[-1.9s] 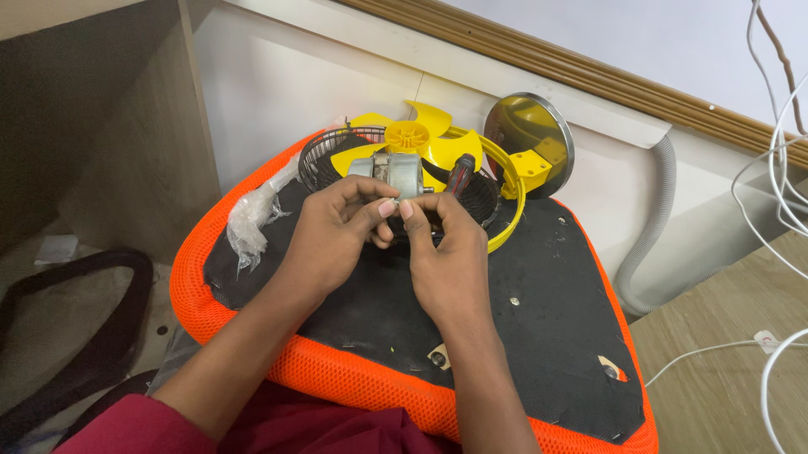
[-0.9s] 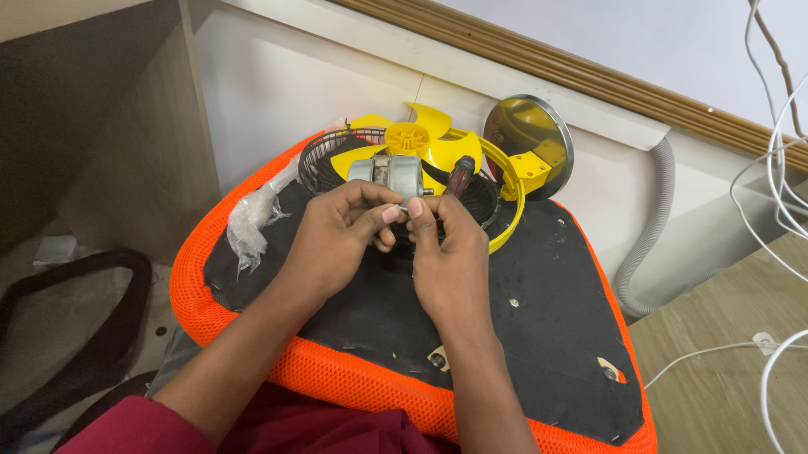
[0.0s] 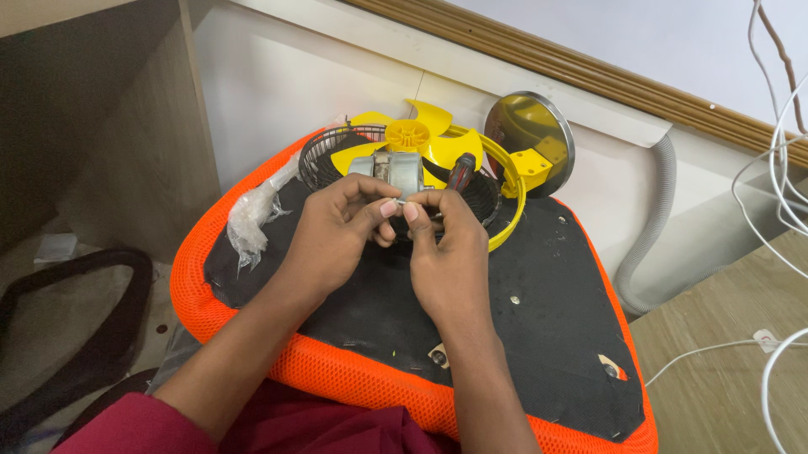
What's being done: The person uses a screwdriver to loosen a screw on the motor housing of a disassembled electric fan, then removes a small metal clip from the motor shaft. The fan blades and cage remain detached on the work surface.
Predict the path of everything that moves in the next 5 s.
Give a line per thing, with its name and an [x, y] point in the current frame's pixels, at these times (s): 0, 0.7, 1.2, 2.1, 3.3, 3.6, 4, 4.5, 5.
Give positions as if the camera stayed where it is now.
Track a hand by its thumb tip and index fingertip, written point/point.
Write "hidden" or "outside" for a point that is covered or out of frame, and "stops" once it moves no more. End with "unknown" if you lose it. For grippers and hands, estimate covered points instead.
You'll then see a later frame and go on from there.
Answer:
right hand: [405, 203]/[413, 206] [412, 197]/[411, 226] [398, 210]/[413, 205] [406, 202]/[411, 210] [406, 208]/[409, 201] [407, 210]/[414, 209] [403, 213]/[415, 201] [410, 205]/[413, 210] [403, 211]/[416, 211]

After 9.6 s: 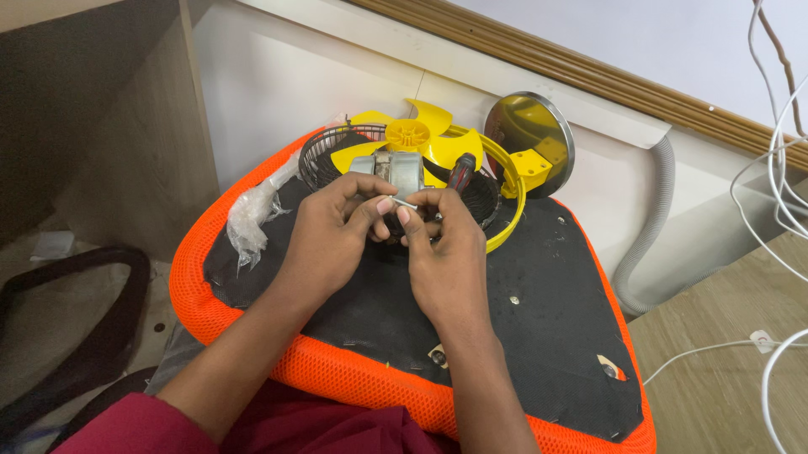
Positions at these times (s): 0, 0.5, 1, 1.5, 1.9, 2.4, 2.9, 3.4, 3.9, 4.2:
left hand: [386, 203]/[392, 195] [387, 204]/[392, 197] [386, 202]/[393, 196] [386, 205]/[391, 200] [387, 203]/[392, 196] [391, 208]/[396, 203] [396, 211]/[395, 184] [395, 209]/[378, 177] stops
right hand: [400, 211]/[411, 209] [404, 204]/[406, 212] [399, 217]/[407, 213] [405, 200]/[408, 209] [401, 215]/[411, 207] [409, 200]/[408, 216] [416, 198]/[418, 211] [412, 210]/[417, 207] [410, 208]/[418, 204] [409, 203]/[414, 218]

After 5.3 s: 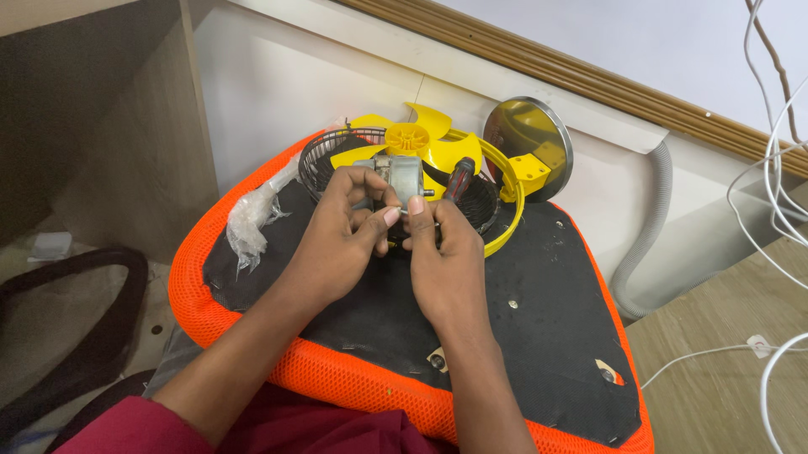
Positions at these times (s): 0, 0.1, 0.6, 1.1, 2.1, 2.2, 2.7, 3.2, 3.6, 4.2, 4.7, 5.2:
small silver bolt: [404, 211] [402, 211] [399, 208] [398, 205] [397, 203] [397, 201] [408, 121] [417, 130] [412, 128] [410, 130] [417, 130] [410, 135]
left hand: [393, 214]/[381, 189] [394, 214]/[380, 188] [392, 212]/[392, 175] [392, 210]/[389, 179] [389, 207]/[394, 170] [390, 205]/[393, 165] [391, 122]/[397, 85] [401, 132]/[402, 104] [401, 126]/[396, 101] [404, 132]/[403, 108] [406, 128]/[405, 104] [403, 136]/[403, 117]
right hand: [412, 203]/[410, 226] [409, 202]/[406, 223] [406, 216]/[409, 223] [407, 204]/[402, 223] [406, 207]/[407, 223] [404, 208]/[408, 216] [470, 120]/[442, 145] [433, 119]/[424, 150] [426, 123]/[418, 147] [418, 128]/[418, 151] [432, 122]/[423, 150] [419, 138]/[421, 147]

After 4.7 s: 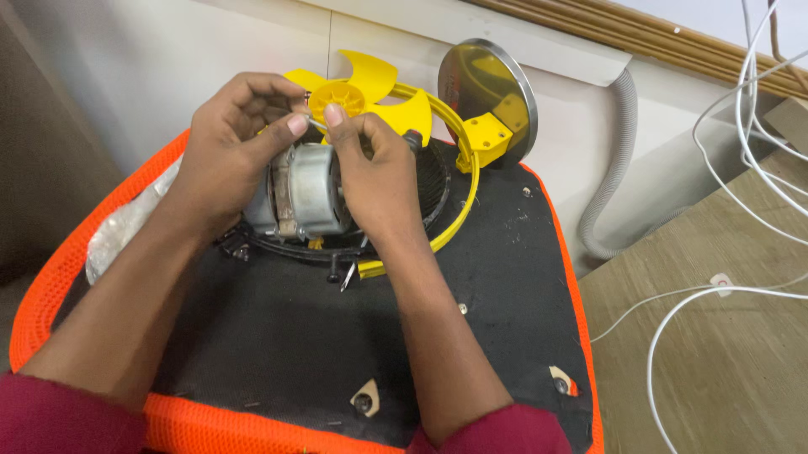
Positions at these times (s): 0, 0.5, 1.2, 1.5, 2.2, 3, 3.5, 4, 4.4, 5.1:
small silver bolt: [317, 124] [314, 130] [305, 132] [308, 135] [310, 137] stops
left hand: [300, 123]/[298, 95] [305, 133]/[305, 111] [295, 134]/[292, 117] [297, 134]/[293, 116] [301, 137]/[295, 119] [302, 138]/[298, 119] [302, 139]/[296, 120] [303, 144]/[294, 120] [301, 145]/[288, 122] [300, 142]/[284, 126]
right hand: [330, 113]/[333, 146] [323, 132]/[333, 142] [315, 130]/[325, 148] [320, 133]/[331, 152] [319, 130]/[324, 137] [322, 144]/[324, 142] [315, 140]/[324, 147] [320, 138]/[327, 146] [318, 140]/[324, 143] [327, 135]/[333, 146]

